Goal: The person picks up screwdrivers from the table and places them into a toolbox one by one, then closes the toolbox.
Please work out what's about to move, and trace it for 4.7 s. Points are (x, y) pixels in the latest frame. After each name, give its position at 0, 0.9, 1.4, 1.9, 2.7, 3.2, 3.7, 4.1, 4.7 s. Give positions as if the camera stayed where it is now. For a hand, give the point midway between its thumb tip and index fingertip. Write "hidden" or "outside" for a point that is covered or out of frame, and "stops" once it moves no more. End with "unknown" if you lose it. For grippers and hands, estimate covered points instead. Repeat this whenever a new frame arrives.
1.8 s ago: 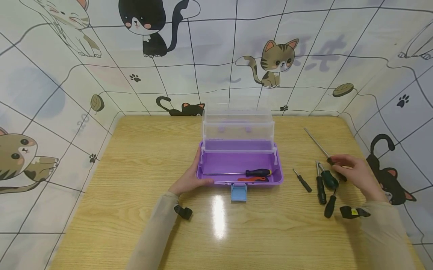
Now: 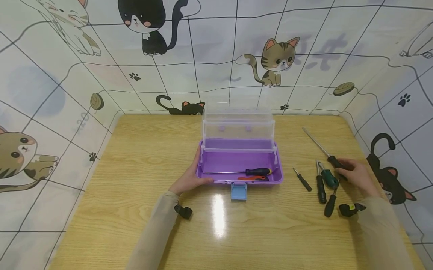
long screwdriver with black and yellow handle: (330, 159) (334, 157) (330, 154) (325, 152) (322, 151) (317, 149) (311, 151) (307, 152) (300, 154)
right hand: (340, 163) (343, 161) (340, 159) (336, 157) (334, 155) (329, 154) (323, 155) (319, 157) (311, 159)

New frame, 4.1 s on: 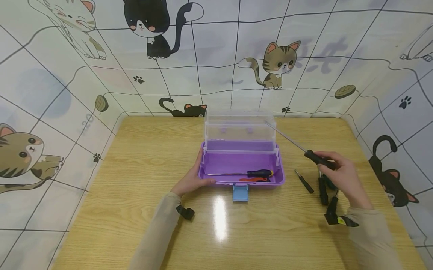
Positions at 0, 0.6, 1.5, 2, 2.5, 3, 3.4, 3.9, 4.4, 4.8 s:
long screwdriver with black and yellow handle: (308, 154) (301, 156) (289, 158) (285, 160) (280, 162) (275, 162) (271, 161) (263, 163) (260, 166) (253, 167)
right hand: (320, 159) (313, 161) (302, 163) (299, 165) (293, 166) (287, 166) (283, 165) (275, 166) (272, 169) (265, 169)

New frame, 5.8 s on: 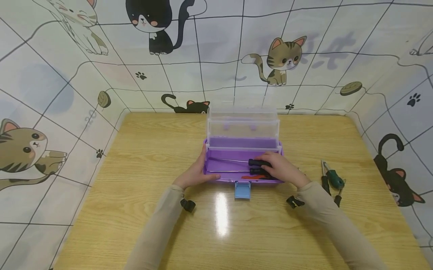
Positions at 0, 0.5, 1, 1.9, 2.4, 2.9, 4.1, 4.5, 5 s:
medium screwdriver with slim black handle: (325, 183) (325, 183) (325, 183) (325, 183) (325, 183) (325, 183) (325, 183) (315, 176) (316, 176)
right hand: (261, 163) (259, 162) (264, 163) (297, 162) (311, 163) (325, 171) (330, 183) (330, 186) (329, 187)

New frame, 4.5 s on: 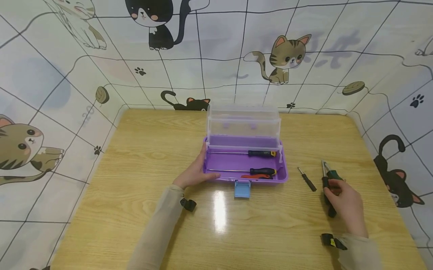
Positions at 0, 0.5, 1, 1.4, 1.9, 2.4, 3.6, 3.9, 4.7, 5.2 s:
medium screwdriver with slim black handle: (325, 183) (325, 183) (325, 183) (325, 184) (319, 181) (316, 178) (308, 165) (306, 164) (303, 159) (300, 156)
right hand: (330, 186) (329, 187) (329, 188) (329, 187) (323, 183) (319, 179) (310, 164) (307, 162) (303, 158) (301, 155)

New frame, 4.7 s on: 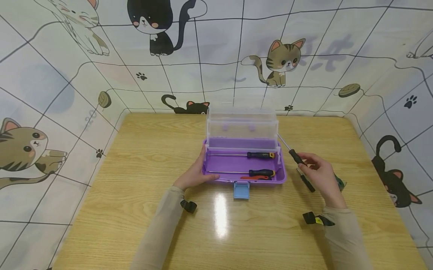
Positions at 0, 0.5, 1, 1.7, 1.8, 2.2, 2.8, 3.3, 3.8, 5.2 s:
medium screwdriver with slim black handle: (294, 154) (292, 152) (285, 150) (280, 149) (279, 148) (277, 147) (272, 146) (268, 144) (264, 142) (248, 140)
right hand: (301, 159) (299, 155) (291, 153) (287, 152) (287, 151) (284, 151) (280, 149) (275, 148) (272, 145) (257, 141)

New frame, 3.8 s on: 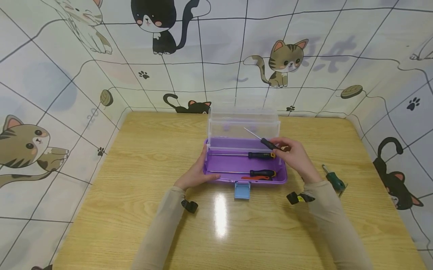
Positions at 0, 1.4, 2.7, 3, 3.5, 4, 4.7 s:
medium screwdriver with slim black handle: (266, 143) (249, 140) (246, 146) stops
right hand: (274, 145) (258, 141) (257, 144) (261, 144) (269, 145) (277, 147) (288, 153)

